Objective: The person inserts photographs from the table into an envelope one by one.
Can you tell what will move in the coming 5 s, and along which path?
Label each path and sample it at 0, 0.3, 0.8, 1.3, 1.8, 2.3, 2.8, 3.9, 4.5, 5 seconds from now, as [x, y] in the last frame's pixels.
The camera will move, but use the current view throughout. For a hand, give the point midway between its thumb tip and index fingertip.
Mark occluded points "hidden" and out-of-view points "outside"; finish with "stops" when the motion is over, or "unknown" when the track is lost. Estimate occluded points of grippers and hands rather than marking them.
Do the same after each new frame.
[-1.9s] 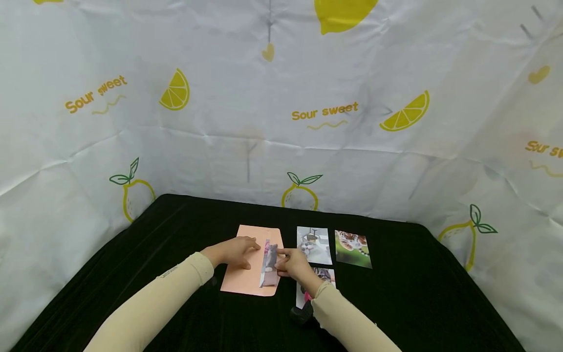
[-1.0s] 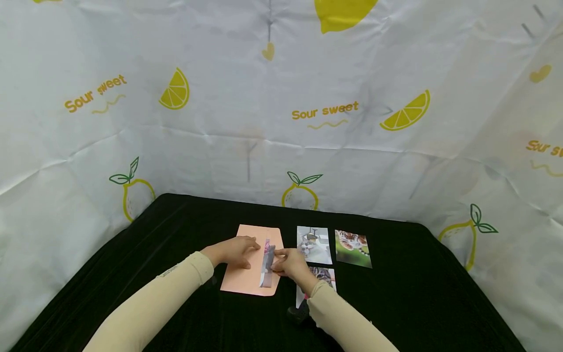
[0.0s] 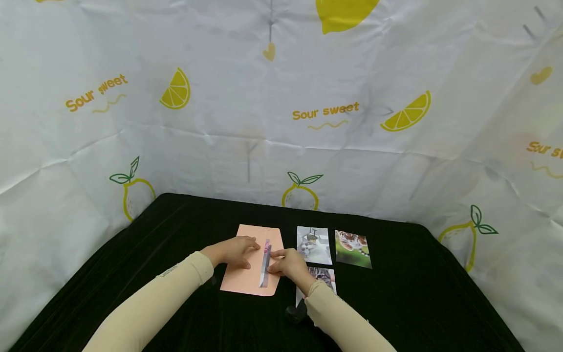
tabby cat with pink ball photograph: [321, 279] [321, 279] [321, 279] [321, 279] [321, 279] [321, 279] [316, 292] [314, 285] [305, 253] [289, 252]
right hand: [275, 265] [275, 266] [276, 265] [293, 248] [336, 256] [339, 275] [338, 279] [336, 263] [333, 237] [317, 237]

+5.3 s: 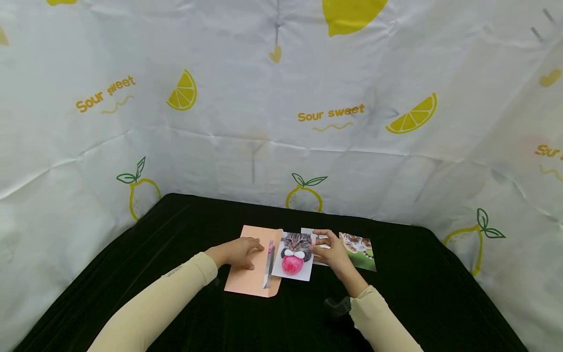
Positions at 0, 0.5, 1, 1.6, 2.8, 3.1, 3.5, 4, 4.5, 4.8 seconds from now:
tabby cat with pink ball photograph: [294, 256] [296, 255] [293, 256] [288, 260] [282, 262] [281, 263] stops
right hand: [319, 240] [319, 238] [314, 237] [313, 243] [304, 254] [302, 255] [299, 256] [297, 255] stops

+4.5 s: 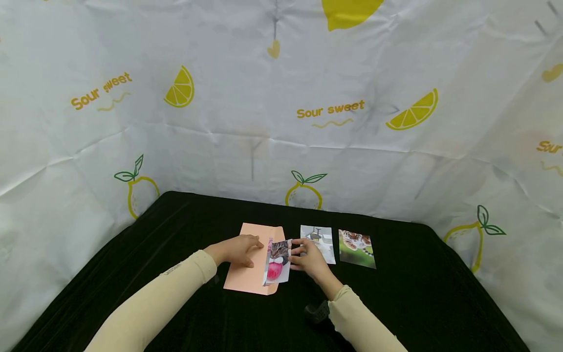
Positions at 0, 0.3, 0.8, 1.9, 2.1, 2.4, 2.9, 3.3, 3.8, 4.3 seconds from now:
right hand: [296, 252] [294, 251] [293, 253] [287, 260] [285, 260] [282, 262] [279, 264] [279, 264] [279, 264] [284, 252]

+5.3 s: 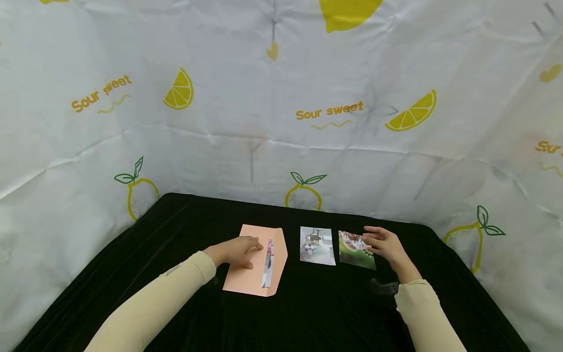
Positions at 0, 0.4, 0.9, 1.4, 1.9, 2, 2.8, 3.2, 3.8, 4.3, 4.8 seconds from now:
tiger on green background photograph: [356, 249] [356, 249] [357, 250] [356, 250] [362, 244] [363, 241] [334, 229] [310, 239] [291, 258] [286, 262] [285, 264]
right hand: [370, 234] [378, 246] [376, 250] [377, 251] [383, 239] [384, 237] [358, 226] [335, 238] [312, 257] [307, 260] [306, 262]

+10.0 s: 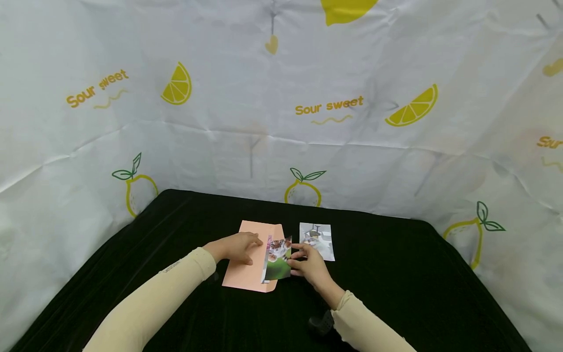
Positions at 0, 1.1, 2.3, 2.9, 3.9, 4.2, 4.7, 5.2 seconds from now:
right hand: [296, 255] [291, 256] [284, 260] [278, 263] [277, 266] [277, 266] [286, 248] [325, 229]

